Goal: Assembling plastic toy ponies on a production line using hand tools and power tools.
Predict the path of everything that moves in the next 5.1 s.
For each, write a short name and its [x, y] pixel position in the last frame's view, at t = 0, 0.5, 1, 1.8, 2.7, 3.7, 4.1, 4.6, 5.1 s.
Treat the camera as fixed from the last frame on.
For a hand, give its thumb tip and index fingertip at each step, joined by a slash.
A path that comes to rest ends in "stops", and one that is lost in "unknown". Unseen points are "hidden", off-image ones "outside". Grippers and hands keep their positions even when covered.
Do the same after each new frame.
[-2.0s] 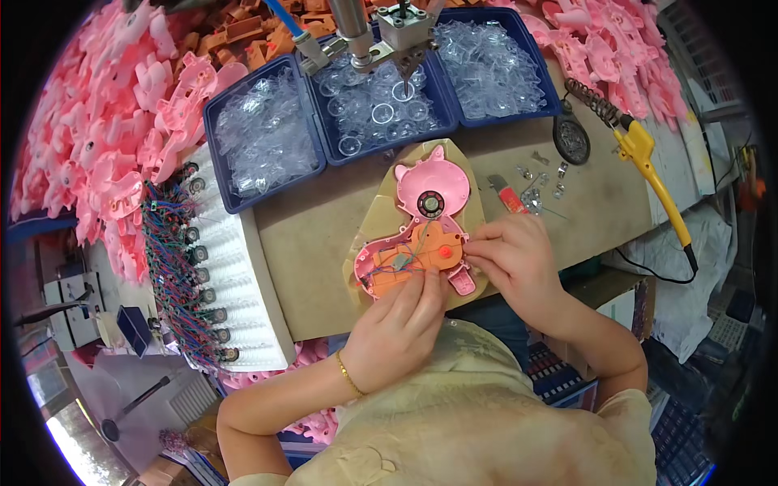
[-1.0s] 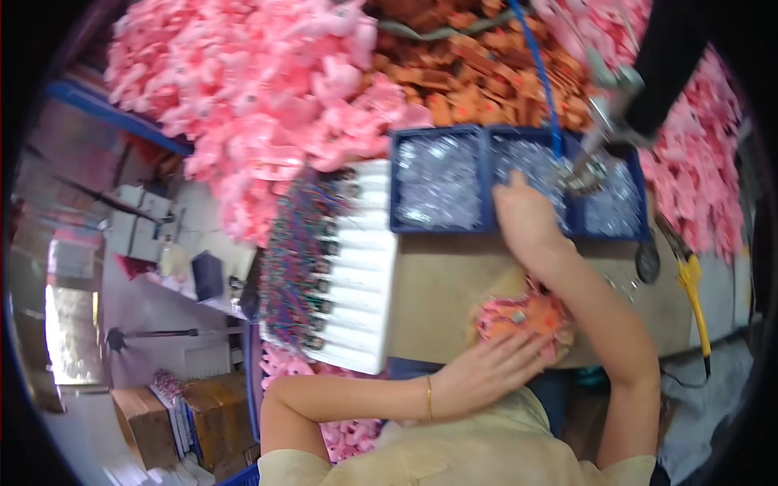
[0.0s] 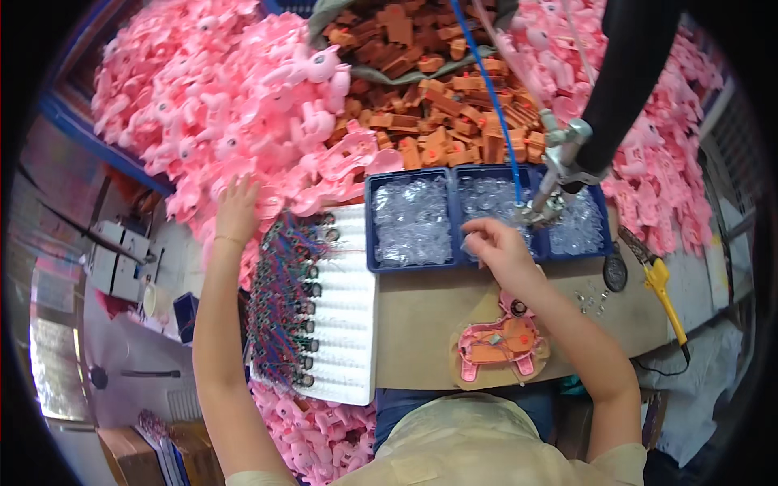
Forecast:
pink pony shell half with eye and legs: [233, 225] [292, 282] [394, 308] [418, 322] [489, 319] [458, 315] [457, 319] [471, 332] [470, 334]
clear round plastic cap: [469, 244] [491, 278] [522, 316] [556, 360] hidden hidden hidden hidden hidden
left hand: [250, 212]/[254, 182] [241, 301]/[270, 276] [366, 313]/[387, 282] [389, 329]/[392, 295] [406, 404]/[409, 384] [449, 331]/[450, 319] [458, 344]/[450, 324] [469, 362]/[461, 345] [475, 364]/[466, 343]
right hand: [467, 241]/[465, 237] [504, 270]/[491, 265] [585, 238]/[581, 230] [550, 370]/[552, 346] [535, 296]/[514, 281] [504, 385]/[505, 373] [505, 373]/[503, 367] [495, 366]/[494, 353] [491, 362]/[495, 353]

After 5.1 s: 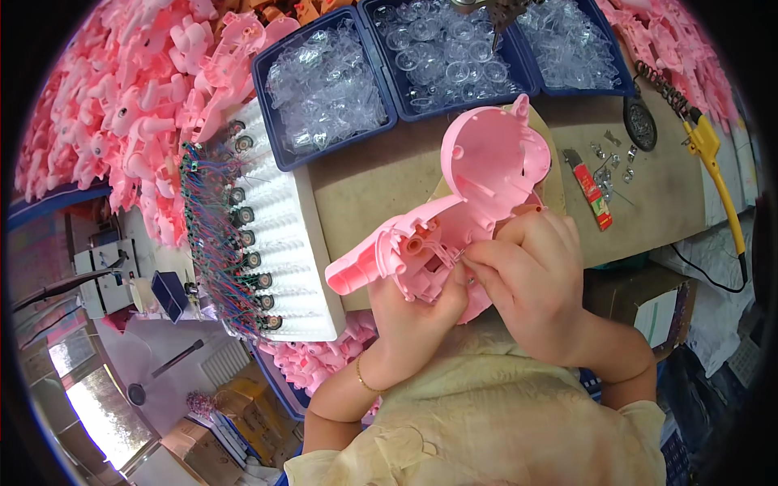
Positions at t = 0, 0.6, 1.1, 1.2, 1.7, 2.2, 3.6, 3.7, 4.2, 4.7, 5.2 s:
pink pony shell half with eye and legs: [444, 225] [459, 215] [517, 218] [524, 210] [436, 214] [467, 199] [495, 216] [500, 219] [496, 216] [510, 203] [504, 204]
left hand: [459, 271]/[440, 240] [467, 273]/[460, 246] [450, 280]/[444, 258] [464, 270]/[466, 242] [469, 295]/[473, 261] [468, 299]/[488, 253] [496, 297]/[518, 270] [479, 328]/[499, 305] [435, 288]/[439, 246] [499, 274]/[521, 195] [500, 267]/[510, 199]
right hand: [480, 268]/[481, 257] [500, 263]/[500, 249] [526, 269]/[499, 196] [529, 252]/[507, 202] [474, 245]/[455, 222] [527, 259]/[533, 240] [525, 261]/[470, 204] [529, 262]/[471, 205] [538, 263]/[470, 206] [585, 246]/[589, 224] [567, 231]/[558, 237]

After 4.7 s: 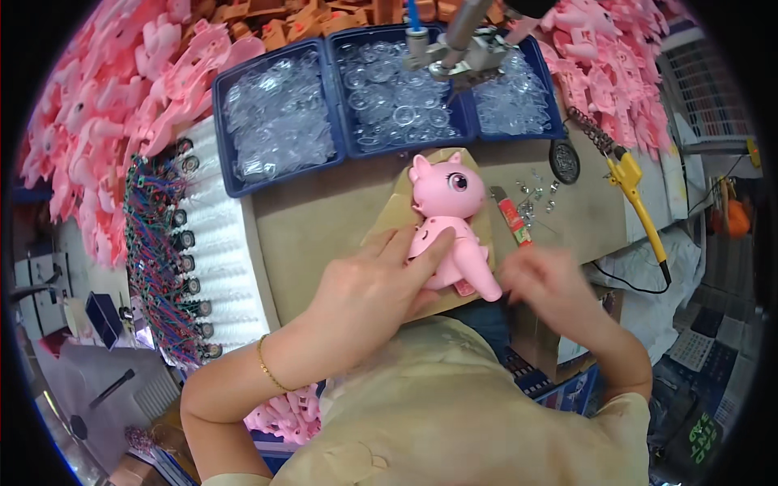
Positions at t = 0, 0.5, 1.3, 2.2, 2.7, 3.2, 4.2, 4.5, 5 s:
black electric screwdriver: [480, 36] [480, 36] [480, 36] outside [656, 31] [655, 33] [664, 93] [748, 242] [699, 257]
left hand: [431, 297]/[452, 227] [432, 291]/[441, 231] [450, 281]/[450, 229] [469, 258]/[456, 202] [460, 262]/[453, 199] [460, 262]/[453, 199] [434, 248]/[436, 205] [435, 246]/[442, 189] [429, 244]/[449, 189]
right hand: [510, 269]/[514, 250] [493, 257]/[485, 262] [464, 127]/[452, 147] unknown

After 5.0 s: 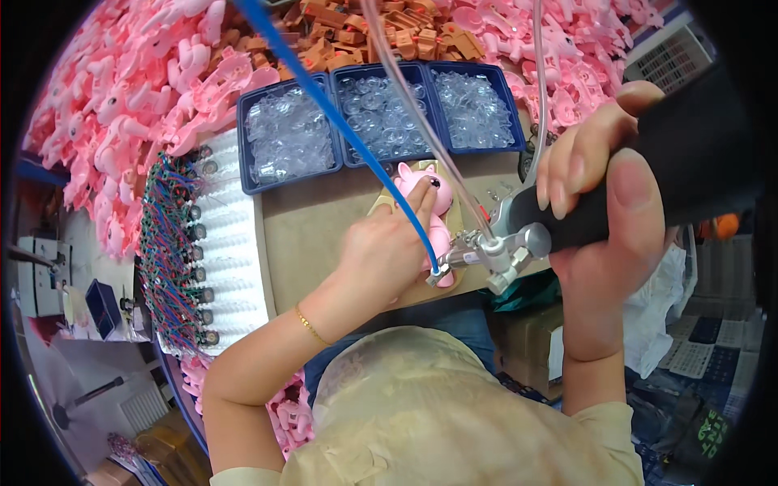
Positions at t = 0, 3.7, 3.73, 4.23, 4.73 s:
pink pony shell half with speaker: [423, 228] [423, 228] [423, 228] [413, 240] [419, 233]
black electric screwdriver: [620, 182] [449, 37] stops
small clear plastic insert: hidden [400, 238] [411, 241] [405, 255] hidden
left hand: [413, 244]/[428, 195] [383, 247]/[387, 240] [392, 248]/[396, 240] [394, 282]/[384, 235] [395, 285]/[396, 250]
right hand: [622, 118]/[584, 60] [428, 225]/[430, 197] [419, 246]/[418, 223] [418, 255]/[414, 247] [422, 285]/[417, 257]

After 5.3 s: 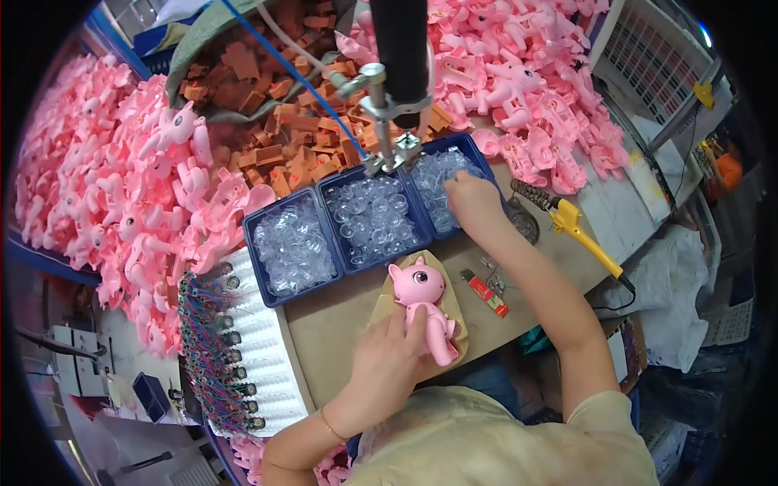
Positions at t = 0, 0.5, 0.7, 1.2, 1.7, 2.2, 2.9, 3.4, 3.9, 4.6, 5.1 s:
pink pony shell half with eye and legs: [421, 311] [374, 359] [374, 360] [368, 379] [373, 381] [374, 395] hidden hidden hidden hidden hidden
pink pony shell half with speaker: [421, 318] [401, 371] [398, 375] [389, 389] [386, 396] [385, 407] hidden hidden hidden hidden hidden
clear round plastic cap: hidden [331, 357] [334, 366] [324, 381] [348, 412] [365, 417] hidden hidden hidden hidden hidden
small clear plastic insert: [450, 180] [454, 241] [401, 380] hidden hidden hidden hidden hidden hidden hidden hidden
empty pink pony shell half: hidden hidden hidden hidden hidden hidden hidden hidden [553, 156] [418, 319] [414, 314]
orange gearbox: hidden hidden hidden hidden hidden hidden hidden hidden [251, 148] [341, 358] [384, 349]
left hand: [418, 358]/[419, 312] [368, 379]/[390, 352] [377, 392]/[386, 360] [389, 416]/[371, 373] [396, 394]/[372, 366] [391, 404]/[381, 389] [244, 485]/[239, 484] [263, 248]/[261, 229] [270, 158]/[267, 151] [338, 372]/[340, 345] [390, 370]/[381, 342]
right hand: [454, 197]/[451, 191] [463, 253]/[454, 242] [415, 386]/[408, 373] [385, 409]/[381, 345] [429, 318]/[413, 291] [412, 330]/[387, 334] [500, 332]/[497, 324] [511, 134]/[508, 123] [549, 138]/[550, 133] [424, 365]/[416, 330] [431, 350]/[427, 339]

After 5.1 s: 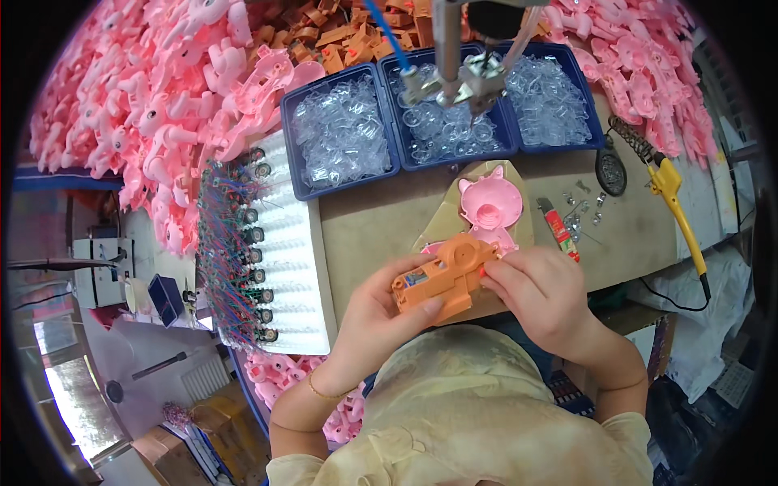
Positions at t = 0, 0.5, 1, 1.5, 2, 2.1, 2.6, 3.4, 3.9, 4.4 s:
orange gearbox: [442, 277] [462, 258] [463, 296] [506, 249] [452, 265] stops
wire harness with small speaker: hidden hidden hidden hidden hidden hidden [269, 310] [378, 281] [402, 260] [363, 248]
left hand: [438, 301]/[432, 261] [461, 286]/[446, 246] [445, 323]/[454, 281] [487, 283]/[466, 240] [228, 282]/[220, 283] [240, 280]/[228, 280] [244, 305]/[238, 290] [335, 296]/[346, 263] [391, 291]/[376, 244] [392, 281]/[384, 275]
right hand: [491, 286]/[492, 272] [491, 241]/[491, 245] [500, 312]/[493, 263] [549, 232]/[543, 202] [491, 297]/[500, 298] [468, 312]/[475, 312] [425, 347]/[428, 340] [472, 295]/[473, 254] [437, 244]/[435, 221] [453, 198]/[455, 184]

